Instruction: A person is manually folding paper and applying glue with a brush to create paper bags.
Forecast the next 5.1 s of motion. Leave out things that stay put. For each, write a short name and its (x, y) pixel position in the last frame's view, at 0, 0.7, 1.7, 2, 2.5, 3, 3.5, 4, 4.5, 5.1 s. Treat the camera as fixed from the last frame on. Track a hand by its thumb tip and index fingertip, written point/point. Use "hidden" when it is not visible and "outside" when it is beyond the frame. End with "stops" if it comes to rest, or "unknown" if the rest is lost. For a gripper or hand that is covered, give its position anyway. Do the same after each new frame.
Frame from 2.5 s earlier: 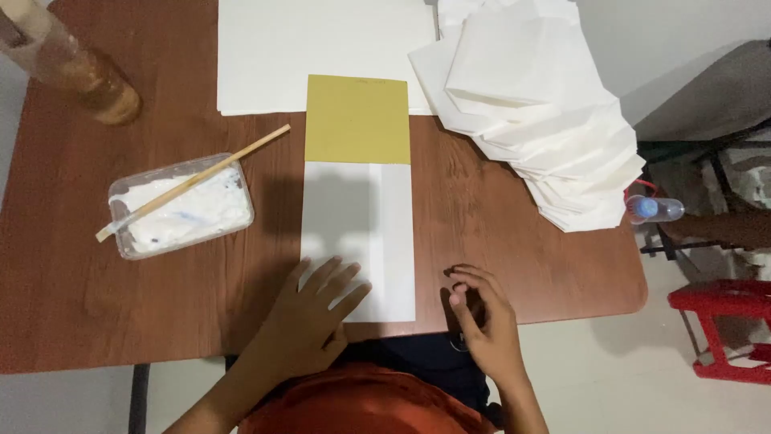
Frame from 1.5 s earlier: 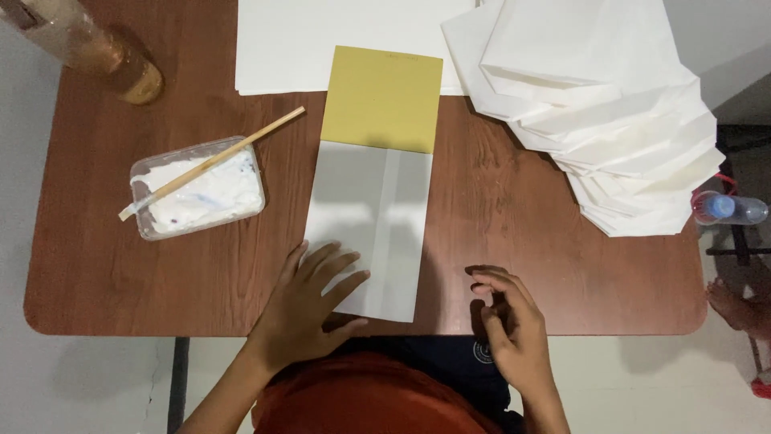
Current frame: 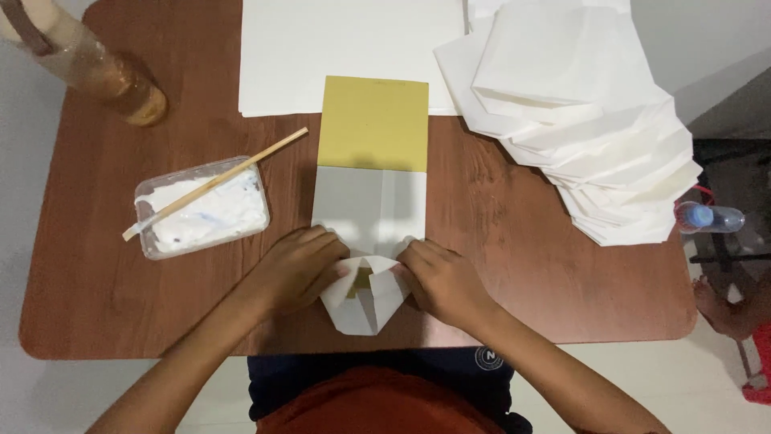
white folded paper bag: (369, 247) (357, 220) (358, 214) (360, 215) (359, 221) (359, 222) (357, 221) (356, 224) (351, 223) (358, 224)
left hand: (347, 267)/(345, 261) (358, 234)/(346, 236) (360, 209)/(356, 216) (357, 204)/(354, 208) (353, 207)/(350, 208) (347, 219)/(362, 194) (342, 224)/(364, 202) (336, 219)/(360, 199) (338, 222)/(357, 194) (347, 226)/(342, 222)
right hand: (397, 265)/(402, 269) (380, 237)/(394, 244) (376, 222)/(379, 230) (376, 221)/(379, 221) (366, 210)/(374, 216) (371, 208)/(381, 207) (350, 253)/(354, 210) (359, 377)/(348, 303) (336, 314)/(329, 262) (374, 237)/(379, 214)

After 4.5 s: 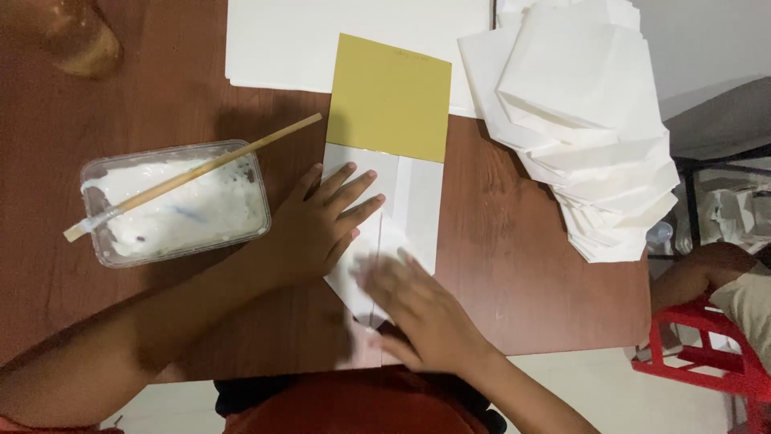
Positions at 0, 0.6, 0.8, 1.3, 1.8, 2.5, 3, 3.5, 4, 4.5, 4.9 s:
left hand: (355, 228)/(380, 198) (365, 232)/(357, 226) (363, 230)/(353, 225) (354, 229)/(348, 235) (358, 240)/(357, 236) (362, 245)/(360, 240) (367, 243)/(363, 239) (369, 249)/(365, 236) (360, 246)/(363, 237) (360, 230)/(353, 234) (368, 238)/(384, 212)
right hand: (369, 341)/(361, 282) (400, 250)/(407, 225) (391, 242)/(400, 232) (409, 241)/(403, 233) (418, 245)/(404, 262) (394, 242)/(394, 249) (391, 248)/(394, 246) (390, 258)/(394, 244) (385, 274)/(390, 249) (399, 237)/(408, 249) (397, 238)/(405, 231)

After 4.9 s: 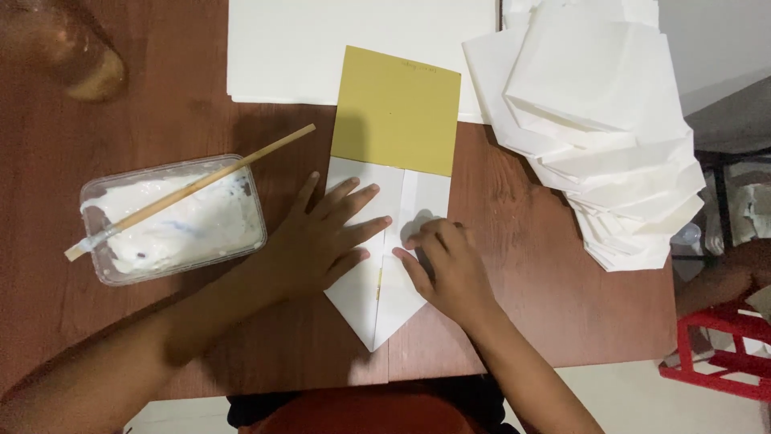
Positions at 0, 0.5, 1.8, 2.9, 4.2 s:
white folded paper bag: (384, 248) (383, 248) (376, 262) stops
wooden glue brush: (192, 189) (192, 189) (188, 199) (294, 201) (353, 141)
left hand: (369, 252)/(386, 225) (357, 244)/(382, 219) (369, 266)/(379, 243) (374, 272)/(377, 238) (367, 291)/(385, 240)
right hand: (400, 251)/(409, 243) (365, 391)/(352, 313) (231, 128)/(271, 184) (297, 198)/(287, 206) (432, 42)/(434, 85)

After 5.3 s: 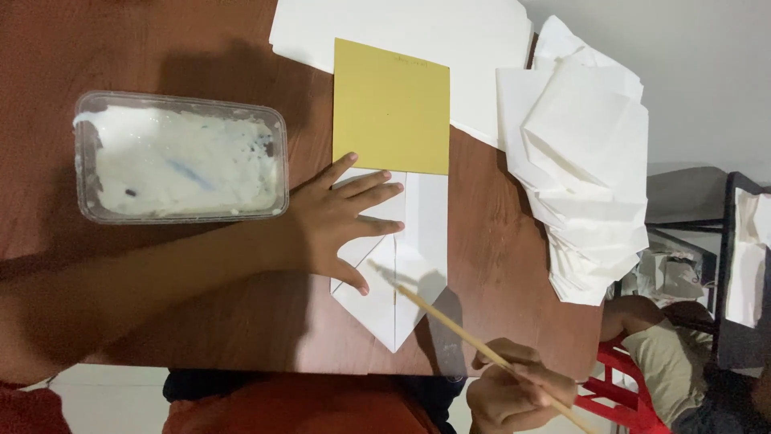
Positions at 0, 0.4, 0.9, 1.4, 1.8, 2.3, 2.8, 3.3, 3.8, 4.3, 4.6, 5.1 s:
wooden glue brush: (479, 346) (466, 350) (489, 345) (510, 333) (526, 336) (530, 325) (532, 323) (515, 326) (513, 332) (496, 341) (502, 345) (536, 337)
left hand: (365, 296)/(402, 226) (365, 298)/(399, 225) (365, 297)/(398, 226) (364, 292)/(389, 236) (366, 294)/(392, 231) (367, 294)/(391, 227) stops
right hand: (527, 382)/(520, 362) (510, 387)/(491, 369) (541, 376)/(523, 363) (553, 362)/(540, 354) (577, 359)/(553, 348) (584, 351)/(551, 342) (584, 344)/(565, 338) (565, 349)/(552, 344) (560, 367)/(537, 344) (537, 371)/(524, 353) (549, 373)/(535, 360) (587, 353)/(567, 346)

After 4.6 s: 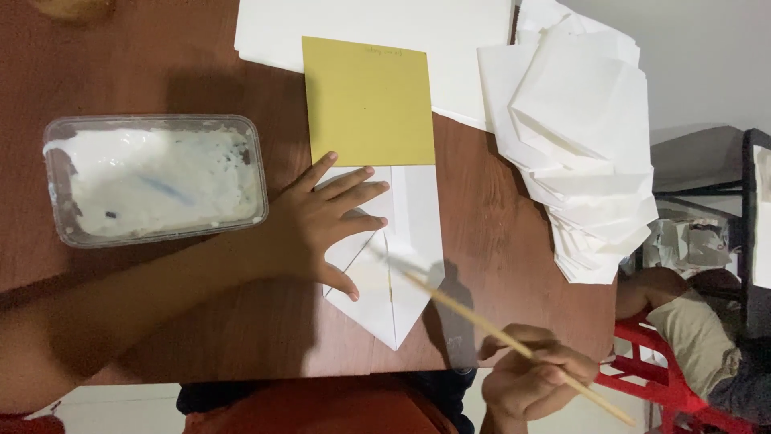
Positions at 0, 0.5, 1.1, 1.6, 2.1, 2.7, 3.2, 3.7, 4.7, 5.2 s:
wooden glue brush: (501, 336) (537, 324) (563, 299) (324, 177) (226, 151) (207, 154) stops
left hand: (364, 300)/(380, 223) (363, 301)/(380, 221) (376, 286)/(377, 231) (365, 273)/(370, 261) (365, 276)/(372, 264) (366, 259)/(365, 258) (384, 267)/(371, 259) (384, 247)/(372, 251) (378, 250)/(372, 248) (378, 250)/(373, 249)
right hand: (548, 362)/(535, 350) (589, 338)/(570, 332) (641, 328)/(619, 324) (389, 145)/(376, 167) (282, 98)/(311, 162) (415, 263)/(413, 248) (419, 249)/(412, 256) (425, 255)/(413, 257) (402, 250)/(404, 233) (398, 270)/(404, 241)

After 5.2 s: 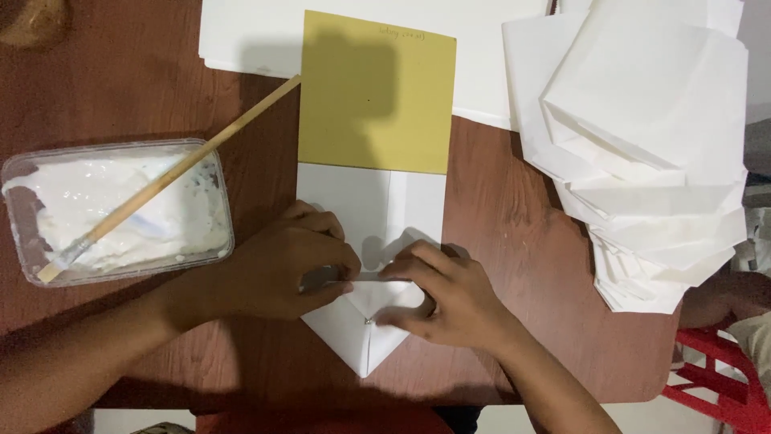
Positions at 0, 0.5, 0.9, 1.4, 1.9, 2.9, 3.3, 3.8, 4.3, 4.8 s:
white folded paper bag: (369, 264) (369, 265) (370, 266) (371, 266) (369, 267) (376, 268) (377, 268) (377, 270) (374, 279) (372, 294)
left hand: (353, 286)/(348, 284) (350, 298)/(351, 281) (356, 298)/(350, 286) (363, 299)/(351, 290) (364, 294)/(347, 284) (349, 306)/(321, 294) (335, 306)/(315, 296) (322, 295)/(366, 282) (338, 310)/(357, 314) (322, 340)/(345, 333)
right hand: (376, 309)/(384, 276) (388, 293)/(390, 280) (396, 291)/(395, 288) (390, 293)/(399, 287) (391, 289)/(402, 273) (407, 294)/(400, 278) (408, 293)/(401, 280) (412, 293)/(398, 297) (419, 334)/(387, 329) (381, 396)/(378, 396)

